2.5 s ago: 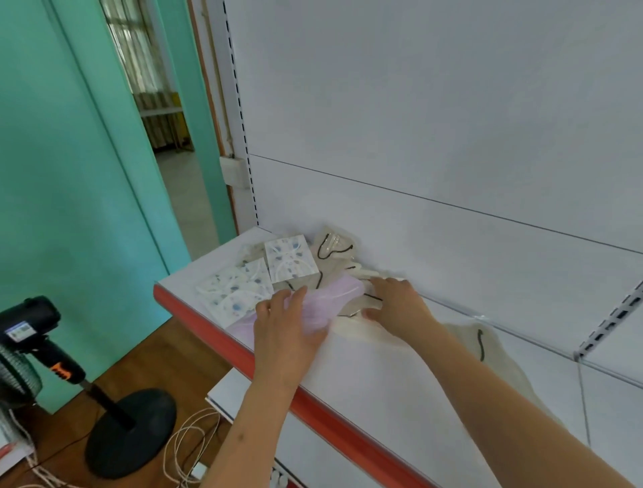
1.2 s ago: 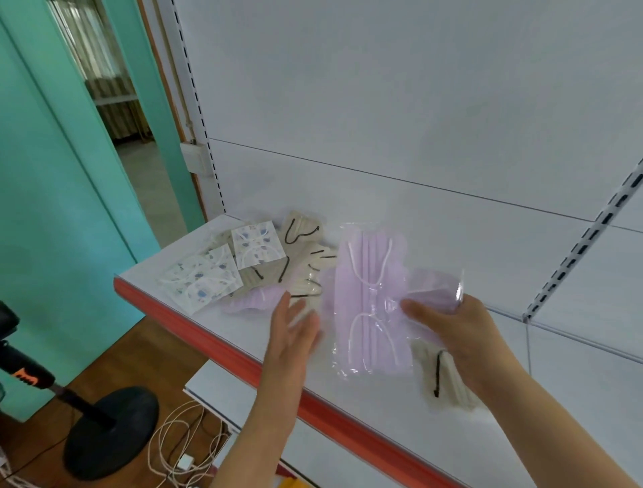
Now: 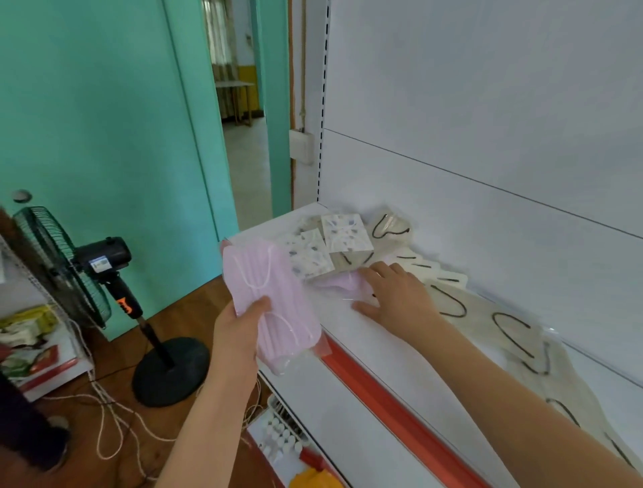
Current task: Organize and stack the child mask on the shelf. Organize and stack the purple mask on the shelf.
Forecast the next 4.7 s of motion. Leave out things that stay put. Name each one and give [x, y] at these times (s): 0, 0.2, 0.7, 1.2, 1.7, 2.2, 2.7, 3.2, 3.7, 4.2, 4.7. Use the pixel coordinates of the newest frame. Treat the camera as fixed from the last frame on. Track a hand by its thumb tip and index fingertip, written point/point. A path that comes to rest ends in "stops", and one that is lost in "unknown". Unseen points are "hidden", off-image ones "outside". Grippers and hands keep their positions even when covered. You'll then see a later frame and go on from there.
purple mask packs: [271, 300] [282, 301] [344, 320] [437, 372] [580, 392] outside hidden hidden hidden hidden hidden
left hand: [273, 296]/[263, 290] [279, 295]/[268, 289] [303, 284]/[333, 290] [438, 385]/[435, 355] [544, 391]/[544, 352] outside unknown
right hand: [353, 299]/[357, 270] [350, 280]/[354, 270] [388, 325]/[374, 322] [471, 361]/[459, 331] [560, 379]/[557, 329] outside unknown

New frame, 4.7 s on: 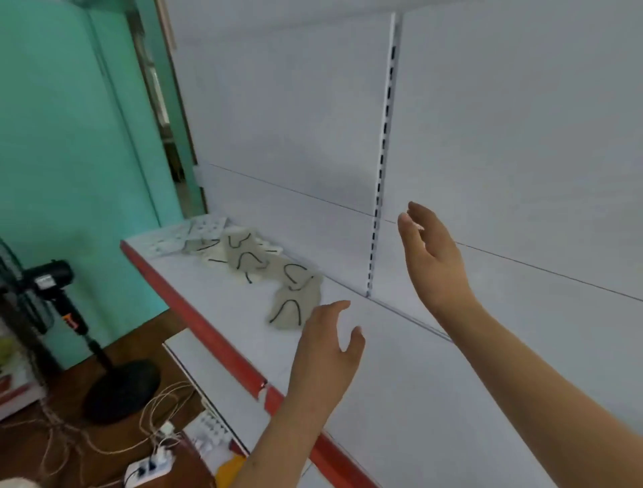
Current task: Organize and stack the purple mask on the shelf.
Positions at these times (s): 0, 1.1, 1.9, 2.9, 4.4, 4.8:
grey mask packs with black loops: [286, 287] [282, 269] [300, 288] [332, 290] [149, 222] [154, 221]
left hand: [358, 326]/[351, 299] [252, 255]/[245, 264] [290, 272]/[291, 278] [329, 304]/[329, 282] [145, 222]/[148, 228] [150, 217]/[156, 220]
right hand: [407, 214]/[409, 200] [289, 261]/[293, 272] [307, 285]/[305, 278] [319, 283]/[327, 268] [192, 232]/[224, 222] [203, 200]/[211, 198]

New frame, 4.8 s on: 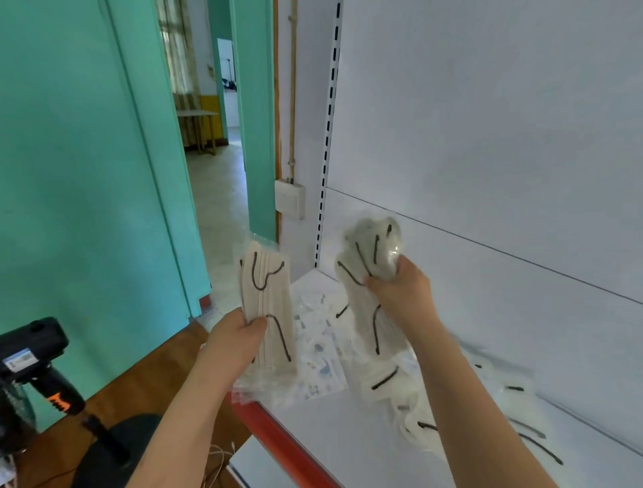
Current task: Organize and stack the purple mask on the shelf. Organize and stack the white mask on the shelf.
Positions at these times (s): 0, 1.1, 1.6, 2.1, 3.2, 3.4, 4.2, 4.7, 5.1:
grey mask packs with black loops: [266, 314] [475, 420] hidden hidden hidden hidden hidden hidden hidden
left hand: [264, 312]/[267, 310] [484, 446]/[479, 415] outside unknown
right hand: [367, 277]/[380, 274] [487, 391]/[477, 371] unknown

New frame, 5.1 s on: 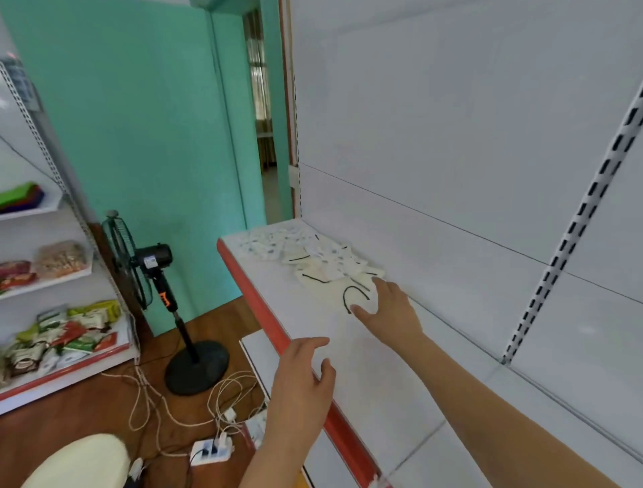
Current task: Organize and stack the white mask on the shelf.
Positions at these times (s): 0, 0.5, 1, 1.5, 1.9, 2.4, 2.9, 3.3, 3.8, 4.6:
patterned child mask packs: [269, 244] [269, 244] [270, 240] [273, 226] [277, 242] [267, 228] [242, 233] [240, 236] [282, 233] [299, 265]
left hand: [328, 348]/[330, 327] [285, 272]/[289, 261] [272, 248]/[264, 237] [254, 212]/[255, 213] [237, 204]/[263, 215] [253, 228]/[252, 218] [229, 218]/[226, 213] [225, 219]/[222, 214] [252, 215]/[264, 218] [283, 260]/[291, 253]
right hand: [349, 298]/[373, 273] [339, 253]/[341, 266] [299, 223]/[299, 234] [260, 218]/[262, 219] [265, 228]/[264, 227] [278, 212]/[272, 218] [278, 214]/[298, 214] [292, 235]/[304, 235] [268, 214]/[271, 215] [284, 236]/[298, 232]

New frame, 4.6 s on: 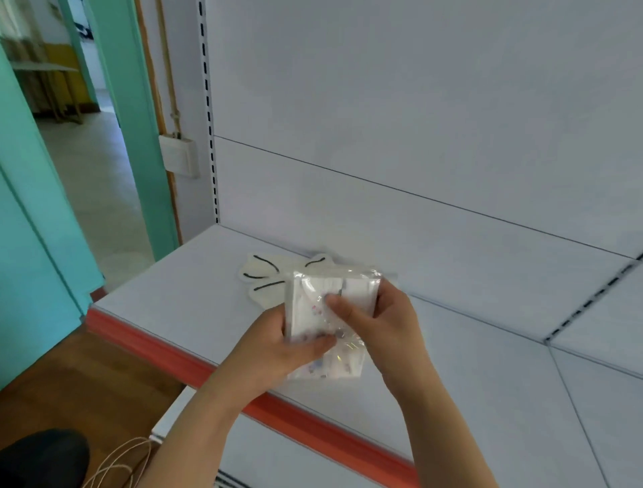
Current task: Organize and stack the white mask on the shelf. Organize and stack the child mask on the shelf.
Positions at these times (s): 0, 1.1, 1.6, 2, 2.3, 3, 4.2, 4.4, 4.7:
patterned child mask packs: [330, 322] hidden hidden hidden hidden outside hidden hidden hidden
white mask packs with black loops: [273, 277] [273, 277] [273, 277] [273, 277] [273, 277] [273, 277] [273, 277] [273, 277] [273, 291]
left hand: [340, 336]/[340, 316] outside outside unknown

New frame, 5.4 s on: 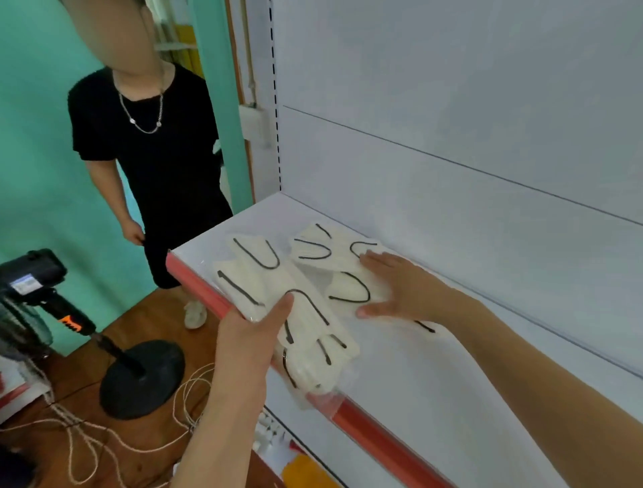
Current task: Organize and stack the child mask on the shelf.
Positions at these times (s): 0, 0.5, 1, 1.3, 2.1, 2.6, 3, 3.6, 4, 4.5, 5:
white mask packs with black loops: [286, 312] [312, 290] [334, 265] [310, 239] [316, 225] [289, 247] [283, 264] [554, 378] outside hidden hidden
left hand: [290, 294]/[274, 289] [314, 278]/[313, 273] [337, 266]/[338, 261] [313, 238]/[311, 230] [344, 264]/[347, 236] [299, 240]/[293, 228] [291, 243]/[289, 230] [527, 396]/[528, 370] outside unknown
right hand: [358, 306]/[363, 255] [372, 305]/[372, 318] [348, 334]/[388, 278] [398, 314]/[389, 311] [367, 251]/[403, 205] [387, 324]/[419, 292] [442, 297]/[462, 292] [551, 366]/[617, 306] unknown

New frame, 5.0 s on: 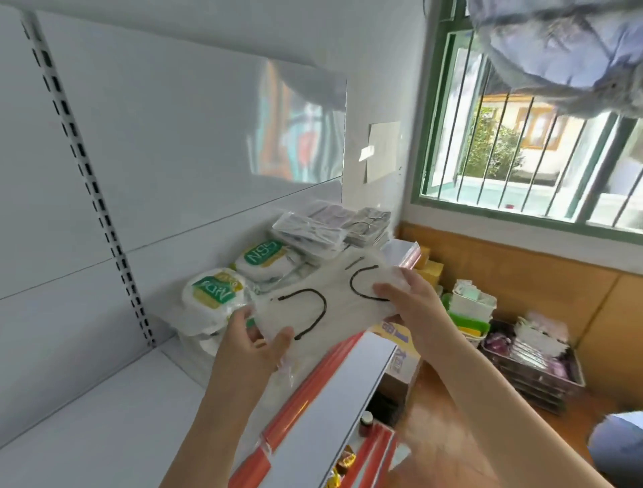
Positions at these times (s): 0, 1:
white mask packs with black loops: [327, 302] [337, 280]
left hand: [290, 323]/[262, 301] [361, 306]/[320, 285]
right hand: [374, 277]/[383, 264] [341, 263]/[333, 258]

